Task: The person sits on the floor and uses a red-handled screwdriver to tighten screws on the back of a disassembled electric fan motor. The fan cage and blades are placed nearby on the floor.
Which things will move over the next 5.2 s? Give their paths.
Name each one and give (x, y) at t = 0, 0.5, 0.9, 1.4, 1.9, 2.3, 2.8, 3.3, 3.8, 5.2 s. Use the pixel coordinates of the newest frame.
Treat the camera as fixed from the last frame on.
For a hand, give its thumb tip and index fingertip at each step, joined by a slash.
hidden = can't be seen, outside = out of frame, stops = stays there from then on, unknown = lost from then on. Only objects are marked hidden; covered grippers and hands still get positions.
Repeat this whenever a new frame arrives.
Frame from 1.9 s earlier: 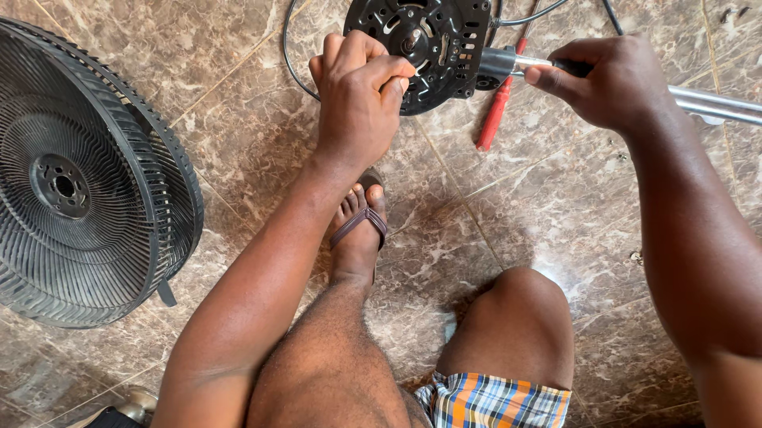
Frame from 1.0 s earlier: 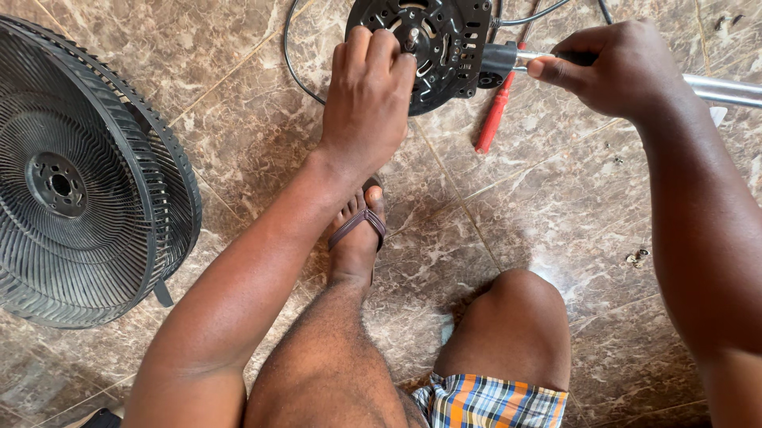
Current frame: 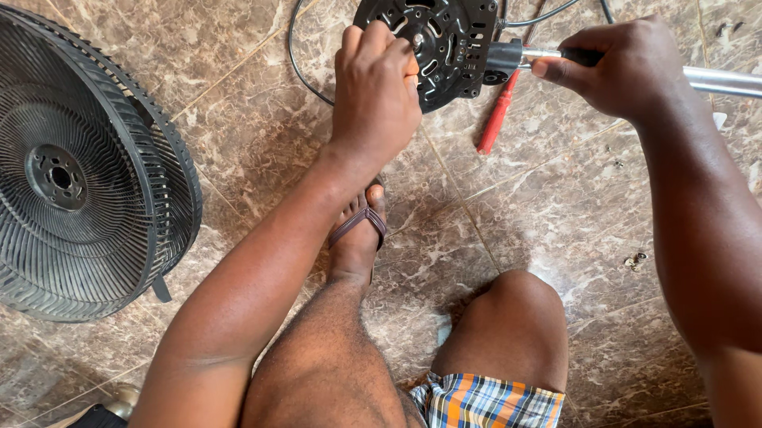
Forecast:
left hand: (410, 63)/(407, 59) (413, 83)/(406, 73) (410, 83)/(401, 70) (408, 79)/(404, 71) (410, 75)/(401, 66) (394, 72)/(398, 75) (405, 61)/(400, 47) (405, 67)/(395, 52) (407, 66)/(395, 55) (406, 72)/(391, 59)

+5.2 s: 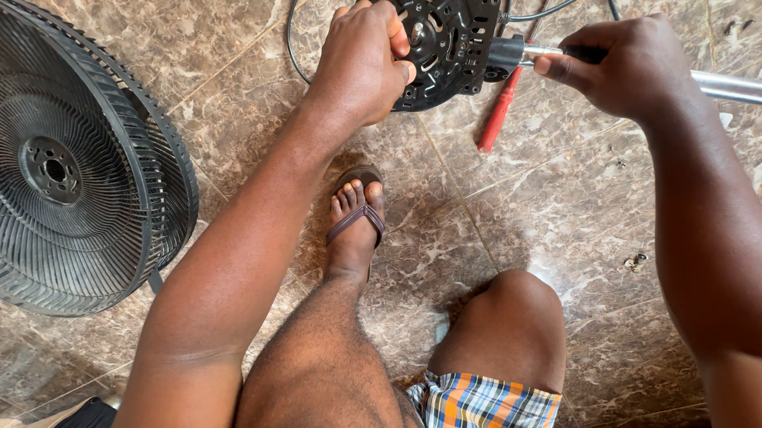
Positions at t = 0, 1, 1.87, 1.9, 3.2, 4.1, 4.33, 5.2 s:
black fan motor with chrome pole: (449, 44) (452, 44) (455, 42) (455, 42) (410, 46) (401, 99) (416, 83) (415, 66)
left hand: (411, 68)/(396, 54) (414, 78)/(403, 65) (368, 65)/(366, 71) (363, 66)/(362, 71) (387, 78)/(384, 69) (377, 65)/(377, 61) (376, 61)/(378, 55) (371, 55)/(372, 46)
right hand: (544, 71)/(571, 50) (544, 75)/(570, 58) (546, 75)/(567, 66) (547, 74)/(567, 65) (435, 19)/outside (442, 91)/(467, 90) (469, 122)/(480, 120) (453, 123)/(463, 112)

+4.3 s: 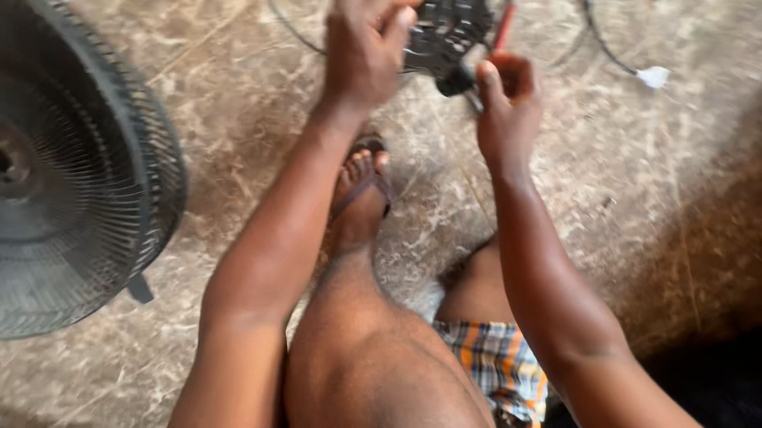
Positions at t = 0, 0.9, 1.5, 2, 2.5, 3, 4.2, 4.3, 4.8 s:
black fan motor with chrome pole: (443, 33) (432, 25) (428, 28) (424, 33) stops
left hand: (404, 16)/(407, 10) (396, 13)/(400, 3) (390, 17)/(391, 10) (389, 12)/(387, 4) (370, 7)/outside outside outside stops
right hand: (480, 75)/(487, 74) (466, 77)/(468, 72) (473, 115)/(466, 140) (456, 127)/(465, 106) (450, 133)/(446, 102) (451, 132)/(445, 102) (446, 129)/(440, 107) (443, 130)/(438, 107) (458, 129)/(450, 109)

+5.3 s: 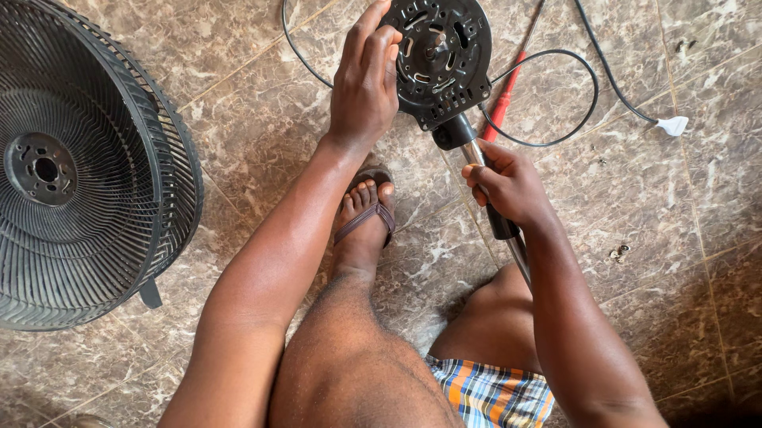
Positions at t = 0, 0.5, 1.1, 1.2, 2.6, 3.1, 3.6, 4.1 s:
left hand: (397, 46)/(397, 32) (397, 47)/(397, 32) (394, 47)/(394, 33) (394, 47)/(395, 31) (398, 57)/(396, 55) (413, 69)/(410, 66) (409, 69)/(405, 68) (403, 69)/(398, 70)
right hand: (466, 170)/(460, 151) (468, 165)/(464, 145) (466, 158)/(457, 165) (467, 158)/(456, 166) (516, 94)/(511, 102) (475, 46)/(470, 52) (519, 39)/(512, 47) (542, 39)/(543, 49)

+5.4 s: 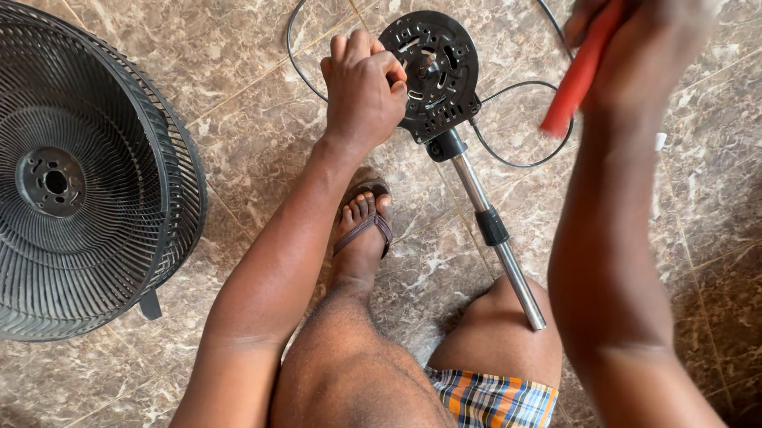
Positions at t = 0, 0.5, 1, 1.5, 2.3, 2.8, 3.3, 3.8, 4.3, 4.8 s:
red-handled screwdriver: (598, 42) (485, 94) (483, 94) (480, 95) (470, 98) (465, 96) (451, 98) (453, 98) (453, 90) (496, 78)
left hand: (399, 84)/(399, 86) (395, 74)/(393, 86) (398, 80)/(395, 76) (400, 81)/(398, 83) (398, 78)/(398, 82) (398, 86)/(398, 89) (408, 79)/(399, 85) (439, 96)/(436, 73) (421, 81)/(416, 83) (390, 76)/(385, 80)
right hand: outside (495, 62)/(495, 54) (491, 64)/(490, 57) (486, 68)/(485, 61) (477, 74)/(475, 67) (463, 81)/(470, 68) (440, 91)/(457, 70) (442, 85)/(461, 64) (445, 77)/(464, 57) (473, 67)/(487, 54)

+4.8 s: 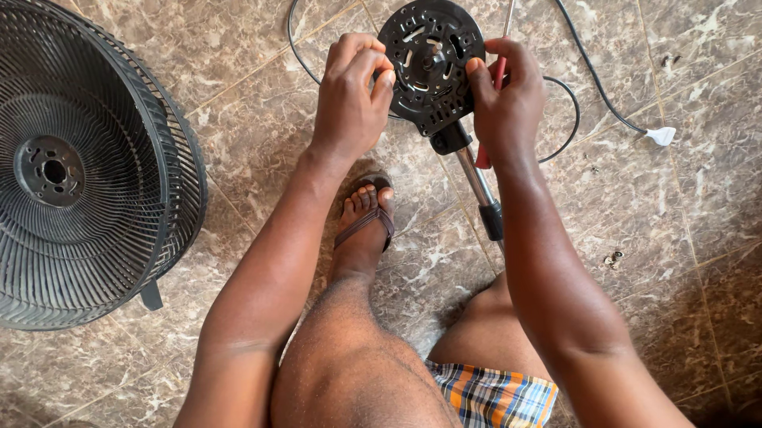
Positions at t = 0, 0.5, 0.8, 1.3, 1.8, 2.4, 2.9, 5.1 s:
black fan motor with chrome pole: (437, 87) (435, 89) (435, 89) (436, 90) (438, 90) (438, 89) (437, 91) (421, 101)
red-handled screwdriver: (499, 74) (496, 76) (495, 78) (495, 79) (496, 79) (495, 79) (495, 79) (474, 16)
left hand: (390, 73)/(385, 76) (395, 78)/(388, 81) (397, 77)/(390, 80) (407, 79)/(396, 79) (395, 67)/(395, 70) (392, 69)/(393, 72) (401, 74)/(396, 75) (398, 97)/(377, 54)
right hand: (475, 63)/(489, 49) (473, 66)/(481, 56) (473, 66)/(482, 58) (471, 68)/(480, 59) (473, 66)/(483, 59) (472, 68)/(480, 60) (473, 69)/(482, 59) outside

